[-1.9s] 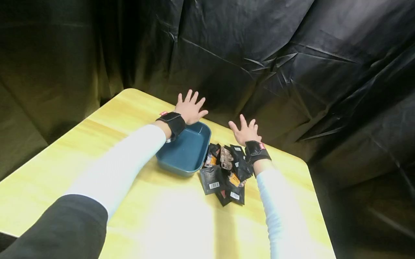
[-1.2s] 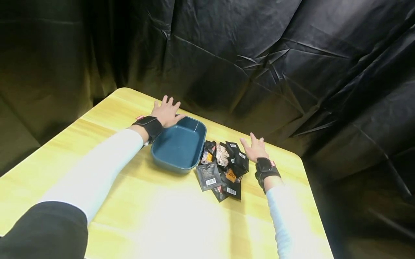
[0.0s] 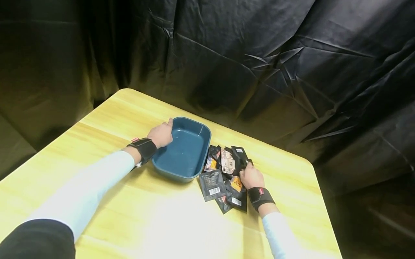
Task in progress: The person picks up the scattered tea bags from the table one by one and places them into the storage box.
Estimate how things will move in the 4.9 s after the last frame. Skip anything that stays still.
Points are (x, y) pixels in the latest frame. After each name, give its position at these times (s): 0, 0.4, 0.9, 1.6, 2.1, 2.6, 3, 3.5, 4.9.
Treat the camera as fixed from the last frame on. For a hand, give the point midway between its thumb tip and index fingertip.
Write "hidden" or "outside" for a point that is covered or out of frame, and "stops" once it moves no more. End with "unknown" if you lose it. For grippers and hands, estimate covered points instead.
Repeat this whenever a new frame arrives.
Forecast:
black tea bag with barcode: (243, 169) (246, 166) (201, 134) (184, 151) (184, 151) (184, 151) (184, 151) hidden hidden
beige and black tea bag: (228, 161) (228, 161) (228, 161) (228, 161) (225, 159) (208, 133) (187, 139) (187, 151) hidden
beige and black tea bag: hidden hidden hidden hidden hidden hidden (225, 155) (220, 154) (187, 154)
right hand: (242, 169) (244, 168) (201, 138) (217, 157) (224, 158) (205, 135) (185, 134) (215, 160) (200, 135)

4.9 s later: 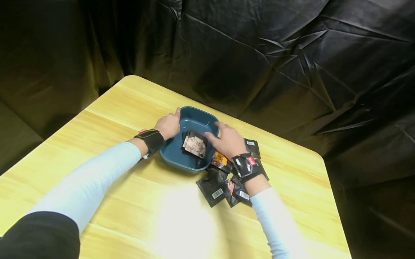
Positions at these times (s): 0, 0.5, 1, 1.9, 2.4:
black tea bag with barcode: (252, 148) (250, 144) (250, 138) (194, 143) (194, 143)
black tea bag with barcode: (263, 170) (263, 170) (263, 170) (263, 170) (254, 166)
right hand: (209, 127) (244, 150) (245, 144) (207, 123) (249, 170)

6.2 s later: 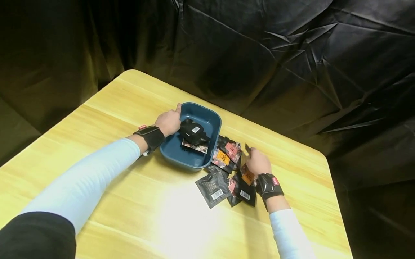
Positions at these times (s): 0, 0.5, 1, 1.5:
black tea bag with barcode: (248, 150) (227, 121) (194, 136) (193, 138)
right hand: (243, 156) (225, 126) (197, 121) (221, 147)

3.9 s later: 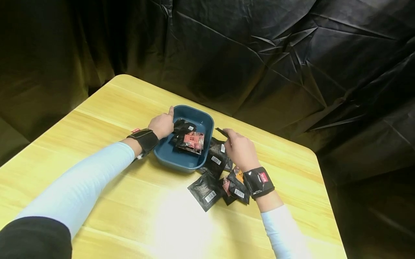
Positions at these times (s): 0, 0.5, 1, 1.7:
black tea bag with orange label: (222, 132) (201, 119) (173, 148) (173, 148)
black tea bag with barcode: (205, 191) (205, 191) (205, 191) (213, 167)
right hand: (221, 136) (199, 125) (202, 173) (208, 174)

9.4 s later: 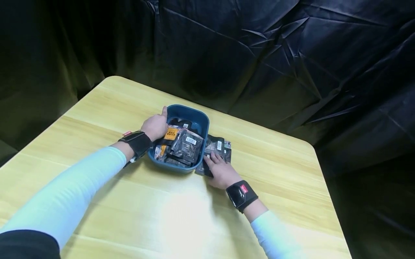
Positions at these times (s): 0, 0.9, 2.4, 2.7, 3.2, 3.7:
black tea bag with barcode: (207, 164) (198, 124) (186, 138) stops
black tea bag with barcode: (216, 145) hidden (210, 116) (183, 127) stops
right hand: (201, 167) (190, 121) (206, 119) (199, 130) (215, 166) (211, 166)

